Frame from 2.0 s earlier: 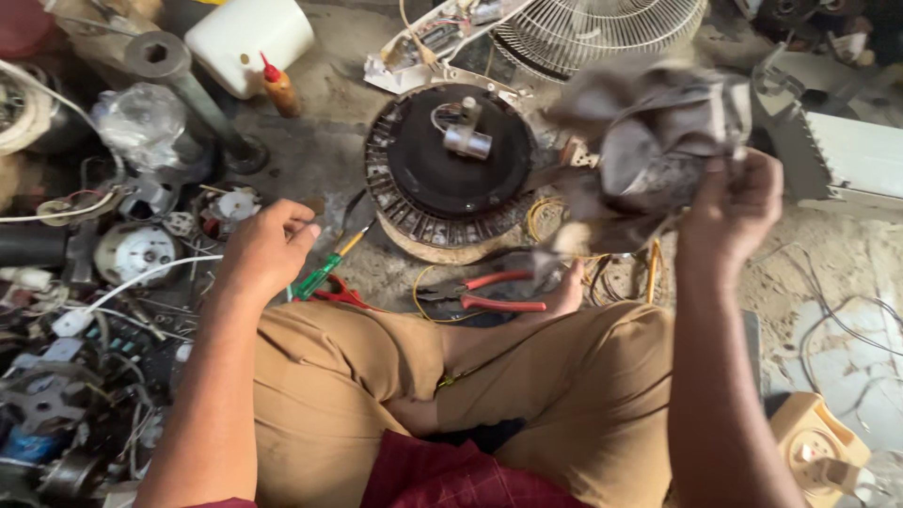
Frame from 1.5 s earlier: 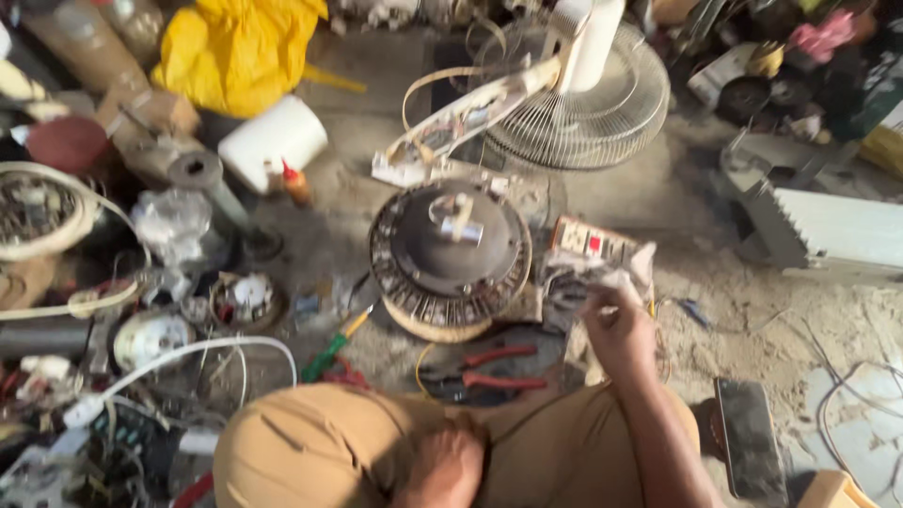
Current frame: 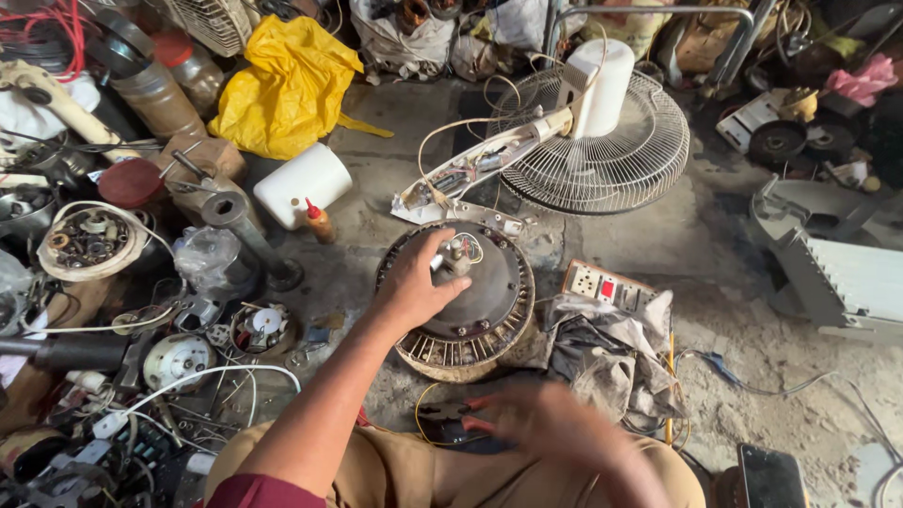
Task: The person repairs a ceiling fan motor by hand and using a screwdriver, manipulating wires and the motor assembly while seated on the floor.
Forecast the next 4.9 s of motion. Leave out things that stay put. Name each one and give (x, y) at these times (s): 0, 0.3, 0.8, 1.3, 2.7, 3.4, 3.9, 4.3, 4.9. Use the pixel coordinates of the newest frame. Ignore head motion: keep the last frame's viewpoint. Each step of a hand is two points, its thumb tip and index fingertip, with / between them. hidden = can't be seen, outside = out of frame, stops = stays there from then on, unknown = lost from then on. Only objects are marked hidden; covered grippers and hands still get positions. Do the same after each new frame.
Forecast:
small yellow screwdriver: hidden (498, 309) (483, 306) (487, 315) (488, 307) (482, 301) (481, 294) (479, 295) (489, 316)
right hand: (500, 415)/(498, 396) (490, 315)/(492, 294) (482, 316)/(480, 295) (493, 302)/(474, 296) (486, 303)/(484, 297) (486, 309)/(481, 303) (486, 301)/(486, 286) (488, 299)/(482, 295) (493, 299)/(479, 301)

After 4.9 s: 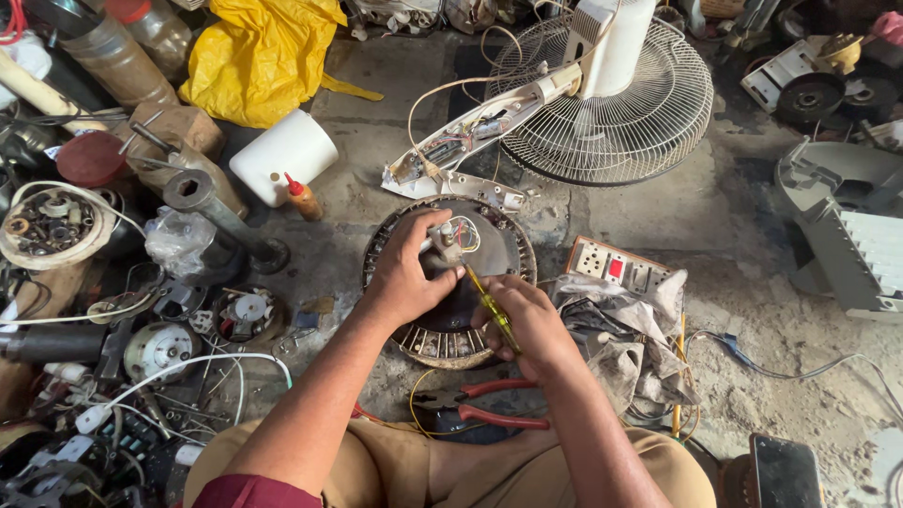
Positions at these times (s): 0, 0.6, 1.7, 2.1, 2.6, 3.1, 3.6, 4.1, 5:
small yellow screwdriver: (492, 306) (483, 287) (491, 300) (490, 290) (495, 239) (495, 245) (497, 247) (512, 245) (496, 244)
right hand: (497, 289)/(481, 289) (483, 298)/(480, 284) (504, 286)/(482, 284) (480, 299)/(488, 274) (474, 260)/(472, 244) stops

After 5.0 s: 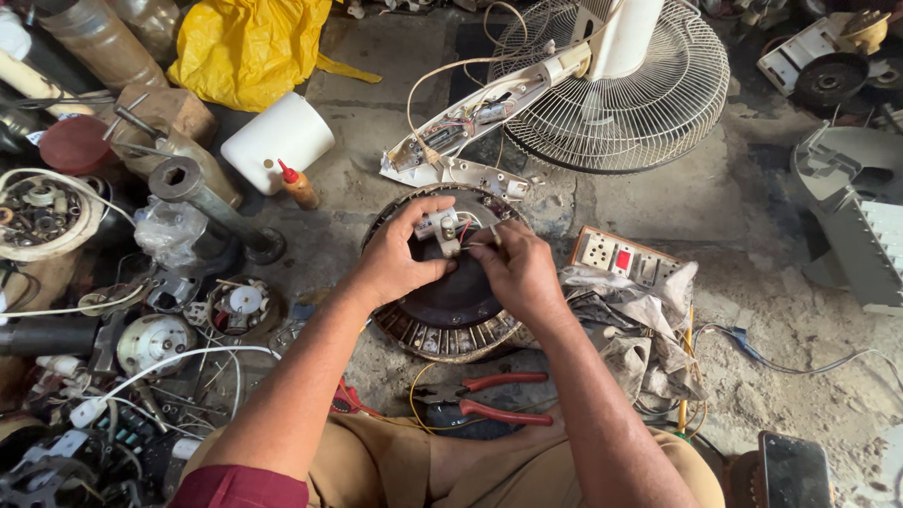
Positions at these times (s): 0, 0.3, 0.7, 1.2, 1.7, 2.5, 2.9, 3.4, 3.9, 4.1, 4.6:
small yellow screwdriver: (498, 238) (511, 236) (514, 239) (505, 238) (514, 245) (552, 235) (546, 239) (571, 251) (527, 258) (509, 260) hidden
round black ceiling fan motor: (449, 268) (448, 271) (447, 270) (450, 271) (452, 278) (461, 270) (461, 269) (464, 273) (446, 285) (446, 287) (436, 286)
left hand: (453, 271)/(454, 204) (448, 271)/(453, 206) (447, 270)/(451, 204) (448, 269)/(453, 203) (447, 271)/(439, 197) (502, 234)/(494, 230) (508, 225)/(496, 224) (438, 195)/(435, 184) (449, 276)/(446, 268) (446, 281)/(452, 259) (431, 256)/(424, 256)
right hand: (476, 250)/(478, 242) (477, 249)/(483, 240) (480, 248)/(482, 242) (475, 247)/(478, 240) (477, 255)/(486, 245) (521, 233)/(517, 232) (510, 234)/(513, 250) (540, 235)/(538, 249) (493, 264)/(481, 264) (470, 263)/(470, 272) (469, 280)/(475, 280)

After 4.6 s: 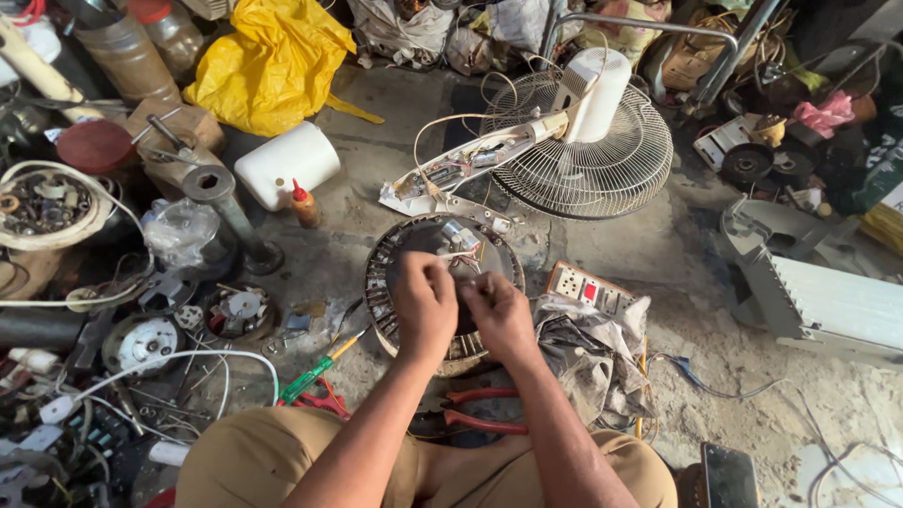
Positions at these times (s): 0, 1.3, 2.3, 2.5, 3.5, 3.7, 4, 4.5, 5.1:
small yellow screwdriver: hidden (500, 385) (482, 293) (486, 294) (478, 288) (491, 299) (482, 286) (494, 295) (513, 249)
left hand: (441, 263)/(435, 263) (446, 265)/(480, 219) (466, 267)/(462, 224) (464, 266)/(462, 224) (465, 268)/(464, 225) (466, 269)/(465, 225) (467, 270)/(466, 227) (470, 272)/(464, 227) (463, 276)/(466, 228)
right hand: (467, 290)/(471, 291) (508, 355)/(518, 328) (485, 303)/(485, 285) (485, 304)/(487, 287) (487, 299)/(478, 287) (485, 298)/(489, 277) (491, 297)/(494, 283) (481, 299)/(498, 288) (493, 253)/(500, 257)

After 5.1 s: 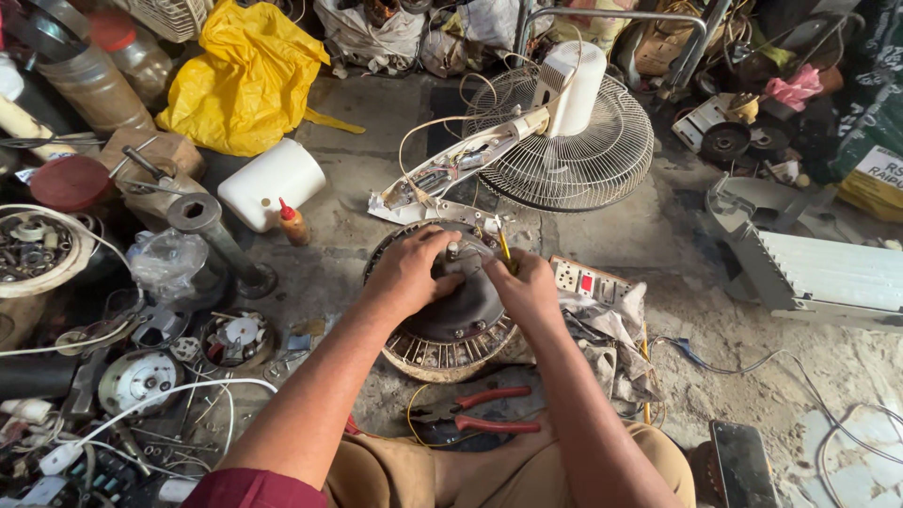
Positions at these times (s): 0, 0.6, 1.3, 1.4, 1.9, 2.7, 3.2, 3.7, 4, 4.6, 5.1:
grey cloth rag: (607, 346) (607, 346) (607, 346) (607, 346) (717, 277) (684, 276) stops
small yellow screwdriver: (505, 250) (668, 432) hidden hidden hidden hidden hidden hidden hidden hidden hidden
test probe with tan tip: hidden hidden hidden hidden hidden hidden hidden (350, 326) (385, 390) (440, 390) (314, 319)
test probe with tan tip: hidden hidden hidden hidden hidden hidden hidden (407, 378) (390, 365) (358, 339) (330, 316)
left hand: (458, 282)/(457, 234) (437, 289)/(418, 252) (444, 422)/(448, 406) (498, 459)/(506, 447) (365, 402)/(365, 391) (354, 339)/(355, 330) (304, 342)/(294, 343) (339, 361)/(364, 359) (369, 413)/(359, 410) (431, 422)/(429, 401) (292, 351)/(325, 370)
right hand: (486, 257)/(492, 259) (650, 447)/(669, 427) (600, 390)/(635, 325) (569, 376)/(585, 305) (813, 274)/(832, 273) (442, 441)/(445, 407) (421, 479)/(406, 477) outside outside (458, 390)/(436, 373) (639, 293)/(652, 273)

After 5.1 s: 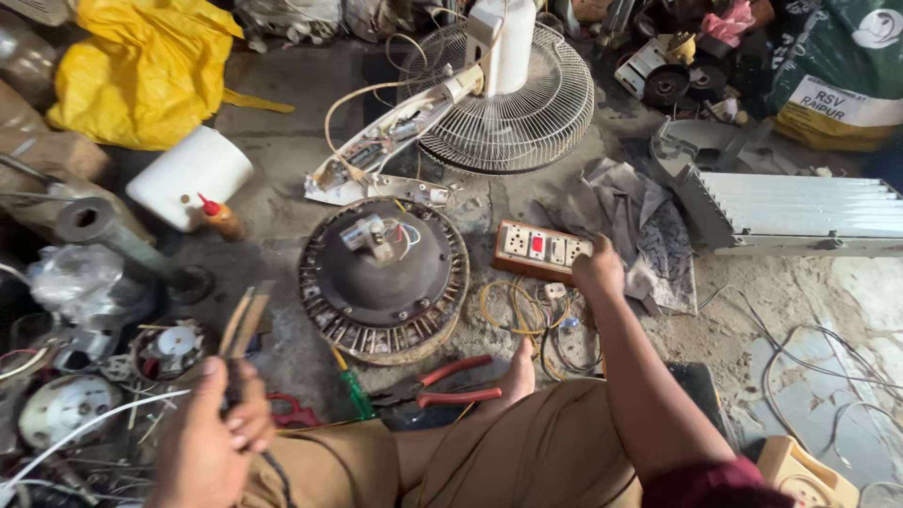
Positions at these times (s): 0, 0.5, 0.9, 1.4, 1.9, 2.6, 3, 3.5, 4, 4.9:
wooden socket board with red switch: (545, 251) (470, 233) stops
test probe with tan tip: (234, 327) (233, 321) (240, 320) (233, 319) (330, 296) (360, 285) (347, 276) (339, 261) stops
test probe with tan tip: (253, 322) (245, 316) (258, 314) (262, 313) (395, 315) (408, 275) (418, 266) stops
white plug with yellow wire: (556, 291) (513, 284) (519, 239) (500, 227) (492, 237) stops
left hand: (212, 365)/(254, 379) (226, 351)/(251, 352) (235, 352)/(258, 345) (239, 350)/(258, 355) (370, 334)/(367, 334) (351, 303)/(349, 291) (339, 303)/(336, 291) (333, 283)/(326, 275) (334, 288)/(328, 273) (328, 286)/(320, 275)
right hand: (585, 254)/(595, 232) (535, 294)/(527, 280) (517, 256)/(526, 236) (515, 233)/(498, 227) (417, 331)/(411, 320) (443, 282)/(433, 299) (450, 274)/(446, 286) (443, 278)/(436, 280) stops

